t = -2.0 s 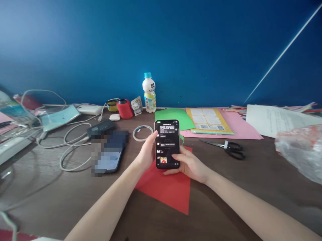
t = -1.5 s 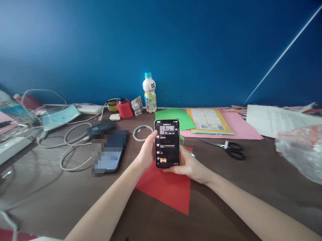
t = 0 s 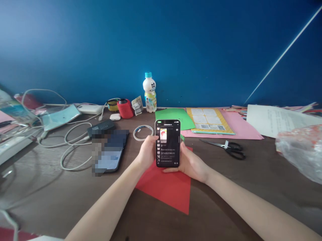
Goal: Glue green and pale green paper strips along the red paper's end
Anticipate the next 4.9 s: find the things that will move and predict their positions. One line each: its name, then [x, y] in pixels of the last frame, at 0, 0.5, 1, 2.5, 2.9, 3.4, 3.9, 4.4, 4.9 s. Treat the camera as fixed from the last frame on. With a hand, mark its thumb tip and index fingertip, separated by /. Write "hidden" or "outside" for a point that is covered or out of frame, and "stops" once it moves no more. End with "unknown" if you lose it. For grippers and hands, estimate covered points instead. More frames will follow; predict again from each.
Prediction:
right hand: [176, 147]/[165, 145] [177, 148]/[165, 146] [173, 159]/[166, 146] [175, 165]/[167, 147] [177, 166]/[167, 146] stops

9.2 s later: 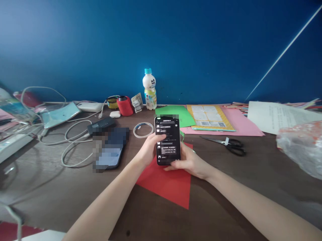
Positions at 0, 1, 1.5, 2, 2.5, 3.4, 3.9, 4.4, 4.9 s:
smartphone with white edges: [168, 140] [168, 140] [173, 136] [192, 119] [227, 110] [231, 120] stops
green paper strip: [183, 135] [183, 135] [183, 135] [183, 135] [183, 135] [181, 139] [182, 132] [182, 156] [179, 142]
left hand: [164, 134]/[169, 135] [153, 126]/[170, 128] [160, 132]/[172, 127] [161, 134]/[167, 126] [171, 139]/[170, 130] [165, 136]/[168, 129] [159, 131]/[167, 129] [161, 156]/[169, 154] [159, 144]/[164, 142]
right hand: [172, 166]/[167, 143] [171, 156]/[171, 135] [166, 155]/[178, 128] [185, 132]/[191, 112] [219, 117]/[227, 108] [191, 149]/[190, 150] [199, 138]/[195, 139] [200, 152]/[200, 156] [196, 141]/[196, 144]

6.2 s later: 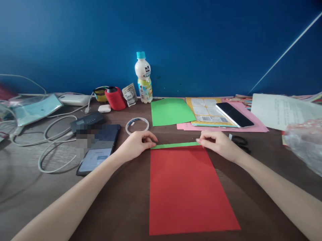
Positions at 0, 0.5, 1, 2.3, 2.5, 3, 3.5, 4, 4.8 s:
green paper strip: [177, 145] [177, 144] [177, 146] [176, 147] [176, 147] [176, 147] [175, 142] [189, 137] [183, 137]
left hand: [156, 144]/[156, 144] [154, 143]/[156, 144] [153, 144]/[157, 147] [153, 145]/[154, 148] [153, 145]/[154, 149] [153, 145]/[154, 149] [154, 143]/[157, 140] [154, 130]/[157, 131] [172, 119]/[164, 122]
right hand: [196, 140]/[207, 147] [197, 139]/[209, 147] [194, 144]/[206, 149] [194, 144]/[204, 147] [194, 144]/[204, 148] [194, 145]/[203, 148] [195, 136]/[204, 143] [202, 135]/[206, 136] [185, 147]/[189, 149]

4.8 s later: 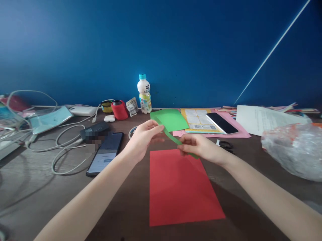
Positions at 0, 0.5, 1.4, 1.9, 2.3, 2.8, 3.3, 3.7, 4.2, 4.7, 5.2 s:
green paper strip: [175, 140] [171, 150] [169, 147] [169, 149] stops
left hand: [167, 126]/[161, 129] [156, 147]/[156, 152] [158, 150]/[158, 152] [154, 150]/[155, 152] stops
right hand: [177, 147]/[180, 150] [179, 149]/[188, 152] [172, 143]/[179, 149] [172, 147]/[181, 152] [172, 150]/[181, 153] stops

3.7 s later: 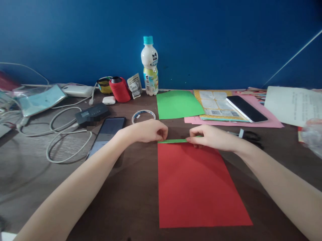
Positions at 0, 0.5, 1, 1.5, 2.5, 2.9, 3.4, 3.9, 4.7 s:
green paper strip: [182, 141] [181, 140] [181, 139] [181, 140] [182, 141] [181, 136] [180, 135] [180, 137] [176, 134]
left hand: [160, 138]/[164, 142] [161, 139]/[163, 141] [161, 138]/[164, 141] [160, 138]/[163, 141] [160, 140]/[161, 139] [169, 142]/[170, 139] [167, 142]/[166, 142] [165, 139]/[164, 142] [160, 136]/[159, 140]
right hand: [186, 142]/[198, 145] [186, 140]/[197, 144] [185, 141]/[196, 143] [186, 140]/[196, 143] [185, 140]/[197, 144] [185, 134]/[194, 141] [186, 131]/[192, 139] [181, 144]/[190, 139] [180, 144]/[188, 142]

